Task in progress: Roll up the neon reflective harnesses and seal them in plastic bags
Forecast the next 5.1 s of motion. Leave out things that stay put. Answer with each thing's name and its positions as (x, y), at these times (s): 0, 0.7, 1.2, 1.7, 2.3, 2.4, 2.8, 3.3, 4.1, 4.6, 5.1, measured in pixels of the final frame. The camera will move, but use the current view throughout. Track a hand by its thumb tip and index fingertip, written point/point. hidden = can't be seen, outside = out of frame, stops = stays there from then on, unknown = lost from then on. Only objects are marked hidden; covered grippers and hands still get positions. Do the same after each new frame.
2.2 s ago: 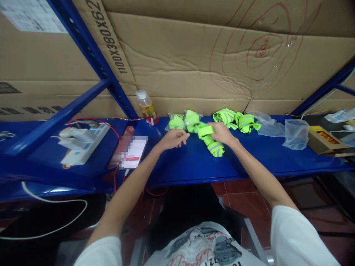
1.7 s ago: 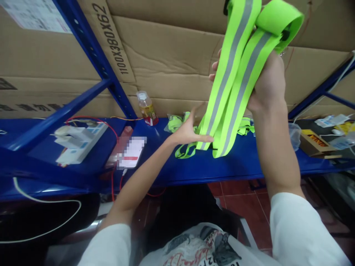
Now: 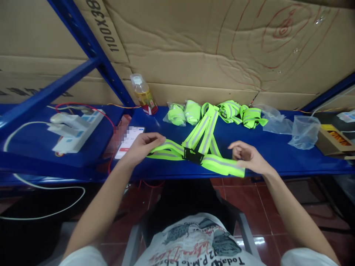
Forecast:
neon reflective harness: (199, 146) (195, 149) (210, 113) (226, 26) (200, 147) (200, 146) (198, 149) (199, 150) (198, 157) (206, 149) (204, 148)
left hand: (166, 140)/(163, 145) (156, 138)/(152, 146) (108, 44)/(125, 60) unknown
right hand: (233, 165)/(228, 151) (238, 167)/(236, 178) unknown

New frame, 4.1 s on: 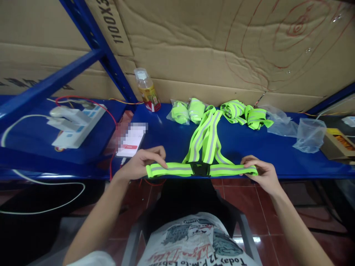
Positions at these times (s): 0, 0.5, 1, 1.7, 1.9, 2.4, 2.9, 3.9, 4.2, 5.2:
neon reflective harness: (204, 157) (212, 149) (209, 148) (208, 150) (207, 150) (208, 156) (213, 153) (211, 152) (211, 152) (208, 153)
left hand: (165, 170)/(166, 169) (215, 171)/(220, 164) (216, 183)/(216, 160) (207, 175)/(207, 164) (205, 173)/(203, 165) (196, 179)/(206, 172) (208, 158)/(207, 158) (205, 157)/(206, 154) (204, 164)/(206, 154) (204, 160)/(202, 151)
right hand: (245, 172)/(246, 168) (237, 161)/(235, 155) (217, 173)/(210, 163) (205, 175)/(207, 158) (206, 177)/(203, 164) (212, 181)/(208, 174) (217, 170)/(218, 164) (214, 170)/(215, 155) (218, 164)/(219, 155) (212, 156)/(215, 158)

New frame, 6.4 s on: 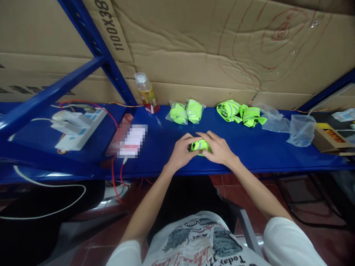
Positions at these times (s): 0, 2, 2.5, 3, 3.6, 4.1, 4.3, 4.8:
neon reflective harness: (200, 146) (262, 141) (223, 135) (230, 137) (238, 141) (213, 153) (212, 155) (214, 151)
clear plastic zip bag: (273, 118) (226, 138) (200, 138) (188, 129) (191, 127) (192, 128) (196, 127) (206, 126)
left hand: (201, 151)/(203, 140) (200, 147)/(196, 132) (190, 140)/(190, 141) (189, 142)/(190, 137) (191, 141)/(192, 132) (198, 140)/(200, 137) (204, 142)/(205, 138) (204, 152)/(197, 137)
right hand: (201, 149)/(197, 134) (275, 113)/(264, 130) (230, 110)/(214, 120) unknown

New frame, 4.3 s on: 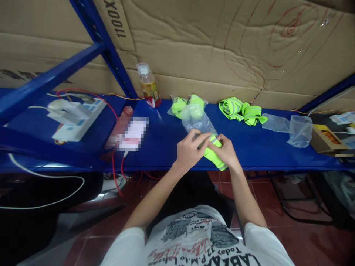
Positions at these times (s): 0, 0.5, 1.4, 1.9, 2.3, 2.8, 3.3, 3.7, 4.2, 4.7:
neon reflective harness: (215, 151) (216, 147) (208, 140) (209, 134) (206, 137) (205, 135) (206, 133) (205, 130) (206, 132) (210, 139)
clear plastic zip bag: (199, 123) (210, 123) (209, 122) (208, 129) (206, 133) (205, 131) (206, 133) (205, 133) (206, 134) (211, 141)
left hand: (208, 138)/(209, 134) (207, 147)/(201, 133) (208, 140)/(206, 133) (211, 144)/(206, 132) (206, 140)/(202, 131) (201, 144)/(205, 136) (208, 147)/(209, 140) (201, 146)/(203, 151) (198, 148)/(204, 148) (213, 150)/(211, 138)
right hand: (206, 143)/(218, 145) (217, 136)/(215, 138) (216, 136)/(223, 125) (218, 135)/(219, 125) (208, 151)/(211, 131) (210, 143)/(212, 139) (214, 144)/(212, 134) (208, 144)/(211, 137) (208, 147)/(210, 139) (219, 144)/(218, 140)

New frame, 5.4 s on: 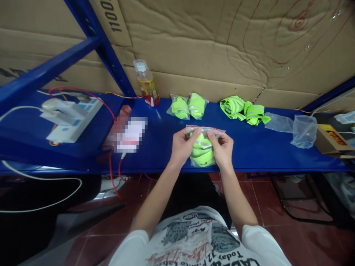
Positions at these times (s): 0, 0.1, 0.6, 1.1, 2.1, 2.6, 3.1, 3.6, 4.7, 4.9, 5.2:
neon reflective harness: (202, 150) (202, 150) (203, 146) (200, 135) (200, 133) (197, 131) (195, 138) (197, 136) (194, 131) stops
clear plastic zip bag: (203, 146) (203, 145) (203, 143) (201, 133) (200, 130) (197, 129) (195, 134) (197, 132) (194, 129) stops
left hand: (203, 129)/(201, 129) (202, 129)/(200, 126) (196, 123)/(195, 123) (198, 113)/(195, 113) (199, 113)/(195, 115) (195, 112)/(192, 116) (197, 120)/(194, 119) (197, 117)/(194, 116) (194, 111)/(191, 113) (194, 110)/(190, 110) (193, 109)/(189, 110)
right hand: (208, 131)/(207, 131) (207, 131)/(206, 130) (212, 125)/(212, 126) (199, 119)/(199, 116) (199, 117)/(199, 116) (209, 116)/(208, 115) (203, 118)/(204, 116) (199, 117)/(199, 114) (194, 111)/(193, 111) (194, 109)/(193, 110) (193, 108)/(192, 108)

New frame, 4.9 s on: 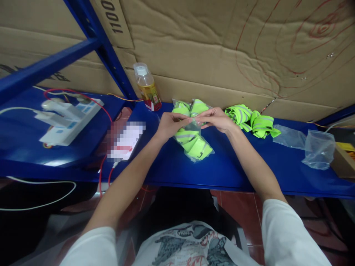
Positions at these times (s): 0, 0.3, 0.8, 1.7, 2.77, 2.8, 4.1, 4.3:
neon reflective harness: (194, 143) (193, 142) (195, 143) (198, 143) (201, 140) (201, 140) (228, 106) (219, 122)
clear plastic zip bag: (194, 140) (193, 139) (195, 140) (198, 140) (201, 137) (201, 138) (228, 106) (219, 122)
left hand: (195, 120)/(191, 120) (194, 119)/(190, 119) (195, 120)/(192, 120) (196, 124)/(192, 124) (194, 121)/(191, 122) (194, 122)/(191, 122) (193, 119)/(193, 132) (196, 125)/(194, 135)
right hand: (194, 120)/(194, 119) (194, 118)/(194, 117) (192, 122)/(192, 119) (195, 123)/(196, 121) (196, 123)/(197, 121) (196, 124)/(197, 122) (227, 117)/(225, 114) (218, 131)/(217, 131)

